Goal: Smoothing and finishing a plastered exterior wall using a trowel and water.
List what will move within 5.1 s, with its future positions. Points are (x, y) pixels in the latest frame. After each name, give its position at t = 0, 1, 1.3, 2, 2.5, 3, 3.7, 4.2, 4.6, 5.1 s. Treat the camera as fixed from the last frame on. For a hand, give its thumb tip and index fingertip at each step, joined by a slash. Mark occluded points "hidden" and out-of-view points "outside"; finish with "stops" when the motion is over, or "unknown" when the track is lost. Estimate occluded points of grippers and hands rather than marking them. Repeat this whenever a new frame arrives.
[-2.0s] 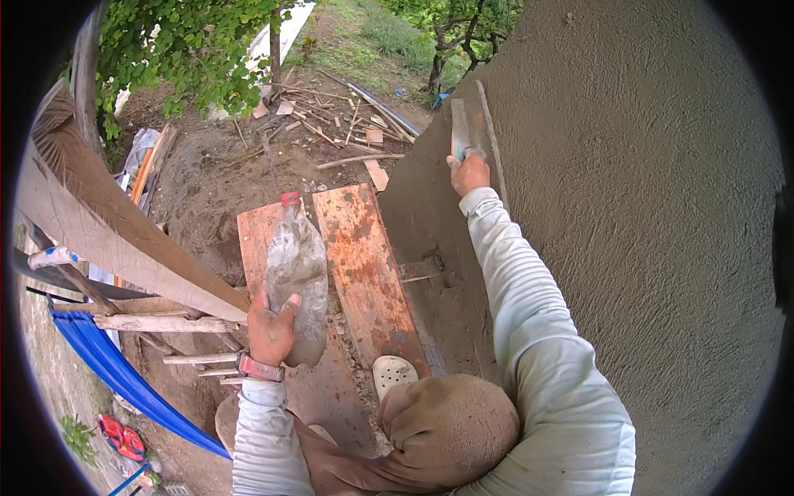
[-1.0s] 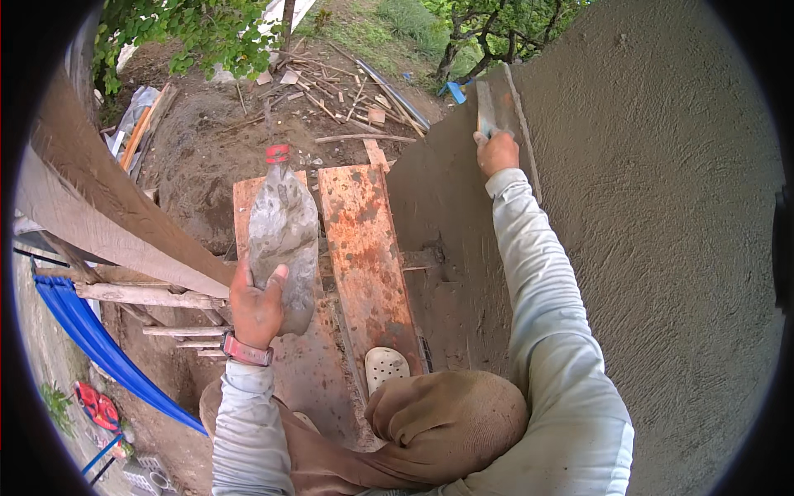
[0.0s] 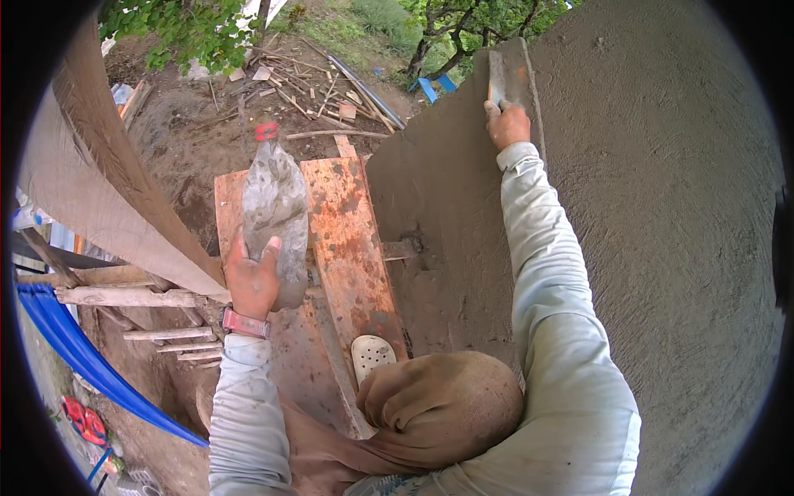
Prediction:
rectangular plastering trowel: (511, 97) (433, 146) (445, 176) (434, 115) (452, 83) (441, 103) (432, 116) (437, 123) (434, 109) (474, 90)
clear plastic bottle with red cap: (275, 218) (276, 225) (275, 226) (263, 229) (309, 240) (374, 177) (305, 246) (288, 256) (289, 248) (303, 239)
left hand: (273, 241)/(254, 220) (272, 249)/(258, 228) (273, 257)/(258, 236) (265, 266)/(247, 241) (306, 253)/(297, 247) (364, 197)/(363, 187) (302, 304)/(283, 275) (283, 312)/(262, 283) (284, 310)/(261, 280) (294, 295)/(275, 265)
right hand: (487, 104)/(498, 112) (410, 161)/(416, 161) (421, 189)/(424, 187) (413, 126)/(416, 127) (430, 81)/(434, 83) (419, 111)/(421, 113) (412, 126)/(414, 127) (417, 129)/(419, 128) (415, 119)/(416, 119) (448, 94)/(456, 93)

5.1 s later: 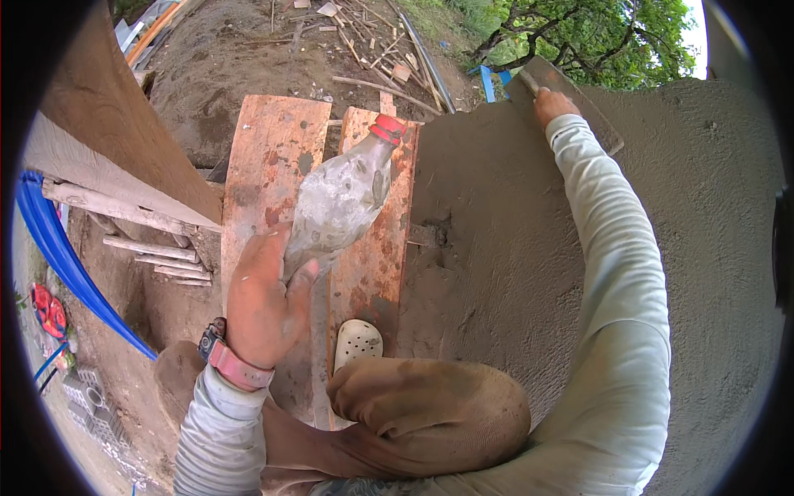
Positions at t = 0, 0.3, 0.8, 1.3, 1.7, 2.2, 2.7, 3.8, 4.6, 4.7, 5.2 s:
rectangular plastering trowel: (563, 105) (512, 137) (518, 224) (490, 229) (506, 310) (550, 173) (577, 292) (604, 222) (707, 204) (745, 188) (713, 141)
clear plastic bottle with red cap: (337, 205) (334, 209) (326, 217) (324, 208) (321, 207) (311, 214) (324, 200) (321, 198) (319, 199) (309, 200) (317, 187)
left hand: (305, 269)/(292, 226) (301, 263)/(291, 218) (297, 268)/(284, 225) (295, 258)/(282, 217) (294, 255)/(279, 209) (286, 255)/(278, 212) (300, 224)/(296, 191) (301, 229)/(289, 194) (299, 223)/(295, 189) (291, 226)/(287, 191) (294, 215)/(289, 180)
right hand: (536, 98)/(543, 100) (481, 142)/(487, 140) (495, 238)/(500, 233) (466, 235)/(473, 231) (490, 324)/(490, 312) (522, 175)/(530, 172) (547, 301)/(554, 291) (577, 220)/(583, 213) (699, 195)/(697, 189) (741, 173)/(742, 169) (695, 113)/(695, 115)

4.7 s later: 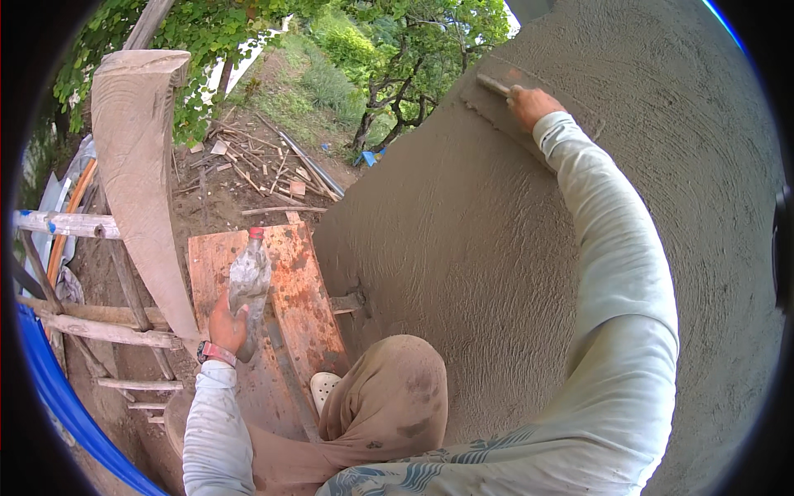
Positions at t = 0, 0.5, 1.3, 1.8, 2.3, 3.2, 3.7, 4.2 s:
rectangular plastering trowel: (527, 105) (492, 101) (538, 306) (623, 425) (486, 400) outside outside (476, 457)
clear plastic bottle with red cap: (249, 288) (251, 279) (230, 283) (210, 279) (207, 265) (245, 275) (227, 276) (227, 264)
left hand: (244, 309)/(234, 286) (243, 302)/(233, 281) (229, 297)/(219, 279) (212, 293)/(196, 279) (224, 295)/(196, 271) (256, 298)/(236, 275) (235, 301)/(230, 286) (231, 305)/(229, 292)
right hand: (513, 101)/(518, 97) (464, 97)/(471, 97) (548, 340)/(554, 332) (638, 437)/(631, 436) (475, 416)/(485, 405) outside outside (463, 460)/(469, 459)

